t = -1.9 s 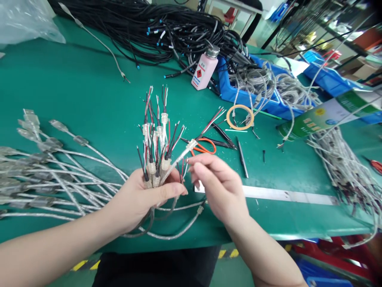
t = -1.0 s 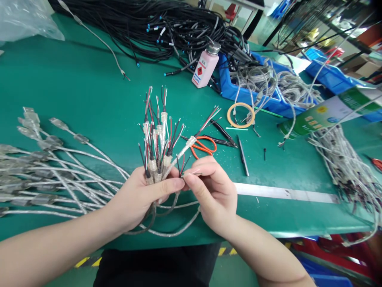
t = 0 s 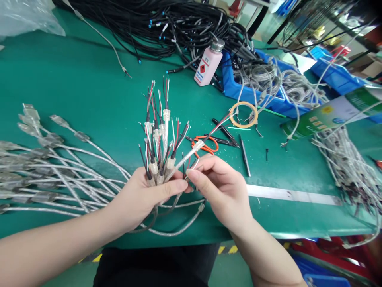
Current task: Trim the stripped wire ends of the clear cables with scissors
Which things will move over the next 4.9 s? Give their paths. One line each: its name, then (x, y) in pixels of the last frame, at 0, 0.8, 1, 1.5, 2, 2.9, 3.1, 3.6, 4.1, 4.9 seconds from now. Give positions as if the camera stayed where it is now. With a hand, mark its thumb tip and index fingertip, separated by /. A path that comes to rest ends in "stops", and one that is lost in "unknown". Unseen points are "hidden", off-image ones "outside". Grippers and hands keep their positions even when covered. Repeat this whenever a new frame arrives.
bundle of clear cables with stripped ends: (158, 171) (155, 168) (152, 166) (146, 163) (140, 161) (141, 160) (141, 160) (142, 160) (142, 160) (145, 163)
orange-handled scissors: (203, 144) (203, 144) (203, 144) (203, 144) (203, 144) (203, 144) (203, 144) (203, 144) (203, 144) (206, 183)
left hand: (188, 181)/(178, 185) (185, 177)/(178, 177) (182, 171)/(174, 172) (174, 170)/(169, 174) (171, 165)/(164, 168) (170, 164)/(168, 175) (171, 164)/(168, 174) (173, 163)/(168, 171) (173, 167)/(169, 177) (177, 174)/(172, 181)
right hand: (187, 175)/(194, 177) (223, 149)/(214, 155) (180, 181)/(180, 175) (166, 193)/(177, 194) (162, 198)/(171, 199) (159, 205)/(167, 205) (158, 204)/(167, 204) (159, 205)/(168, 205) (202, 155)/(201, 159) (199, 195)/(198, 189)

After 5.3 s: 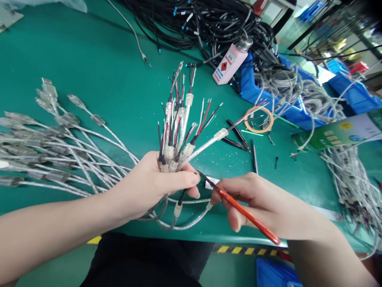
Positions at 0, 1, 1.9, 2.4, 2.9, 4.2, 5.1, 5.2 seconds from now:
orange-handled scissors: (236, 205) (237, 209) (232, 209) (236, 218) (235, 216) (233, 190) (229, 152) (229, 152)
left hand: (200, 176)/(195, 185) (200, 182)/(193, 186) (201, 186)/(197, 190) (201, 187)/(197, 189) (204, 186)/(196, 187) (206, 183)/(200, 185) (203, 170)/(194, 175) (203, 174)/(195, 179)
right hand: (214, 216)/(213, 214) (214, 211)/(228, 225) (212, 217)/(221, 225) (215, 226)/(224, 234) (218, 223)/(226, 235) (212, 186)/(223, 196) (203, 177)/(210, 177) (212, 177)/(215, 166)

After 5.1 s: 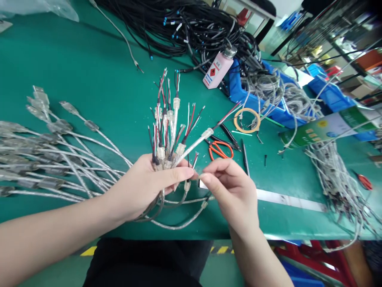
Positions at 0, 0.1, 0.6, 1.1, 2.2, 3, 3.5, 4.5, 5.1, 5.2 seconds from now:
bundle of clear cables with stripped ends: (164, 160) (166, 162) (170, 168) (170, 170) (166, 169) (164, 165) (163, 167) (162, 161) (171, 159) (170, 159)
left hand: (194, 169)/(186, 174) (195, 173)/(188, 178) (195, 181)/(186, 188) (193, 178)/(188, 183) (198, 178)/(191, 186) (196, 175)/(190, 179) (193, 176)/(190, 180) (191, 167)/(188, 174) (193, 171)/(190, 161) (194, 167)/(189, 161)
right hand: (195, 176)/(201, 176) (203, 175)/(205, 165) (219, 166)/(214, 174) (209, 180)/(205, 175) (244, 171)/(241, 172) (180, 204)/(181, 202) (174, 210)/(178, 209) (174, 208)/(177, 210) (290, 186)/(288, 181) (231, 195)/(225, 189)

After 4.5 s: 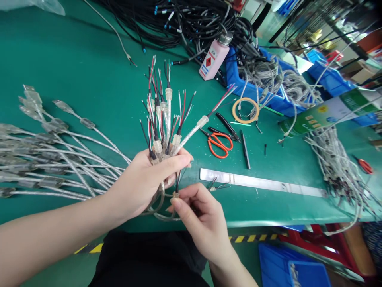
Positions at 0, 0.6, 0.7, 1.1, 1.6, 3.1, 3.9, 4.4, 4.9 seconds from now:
bundle of clear cables with stripped ends: (161, 154) (170, 152) (169, 151) (162, 141) (162, 141) (152, 142) (153, 143) (156, 145) (182, 161)
left hand: (190, 158)/(187, 165) (192, 162)/(189, 153) (193, 158)/(188, 152) (187, 146)/(181, 142) (187, 148)/(182, 150) (181, 144)/(178, 146) (180, 145)/(180, 153) (183, 149)/(180, 155) (202, 177)/(198, 178)
right hand: (175, 199)/(179, 201) (290, 170)/(288, 165) (231, 182)/(225, 177) (182, 161)/(185, 161) (185, 163)/(187, 165) (171, 180)/(175, 184) (168, 186)/(177, 185) (178, 194)/(179, 188) (210, 164)/(207, 169)

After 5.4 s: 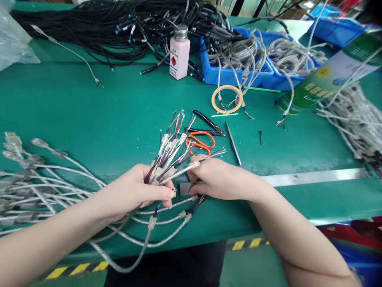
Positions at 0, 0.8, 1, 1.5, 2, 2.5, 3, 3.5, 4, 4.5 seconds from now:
bundle of clear cables with stripped ends: (159, 173) (164, 184) (164, 185) (165, 190) stops
long steel ruler: (279, 180) (270, 187) (271, 188) (269, 187) stops
left hand: (177, 194)/(171, 195) (174, 213)/(171, 216) (173, 216)/(169, 221) (171, 221)/(164, 226) (170, 223)/(163, 228) (171, 222)/(166, 227) (171, 222)/(169, 221) (169, 223)/(168, 222) (171, 223)/(165, 226) (174, 222)/(170, 226)
right hand: (191, 189)/(197, 185) (189, 196)/(188, 206) (189, 200)/(186, 210) (189, 204)/(182, 212) (190, 202)/(186, 209) stops

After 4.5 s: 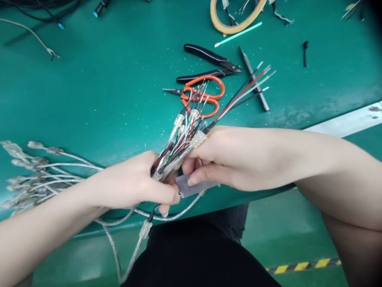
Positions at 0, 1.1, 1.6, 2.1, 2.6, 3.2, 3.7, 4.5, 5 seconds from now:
long steel ruler: (319, 129) (332, 129) (331, 129) (328, 129) (325, 129) stops
left hand: (180, 200)/(174, 205) (177, 200)/(172, 202) (175, 200)/(169, 202) (175, 198)/(167, 201) (176, 199)/(165, 201) (178, 199)/(167, 203) (178, 198)/(167, 204) (179, 201)/(171, 206) (179, 200)/(169, 209)

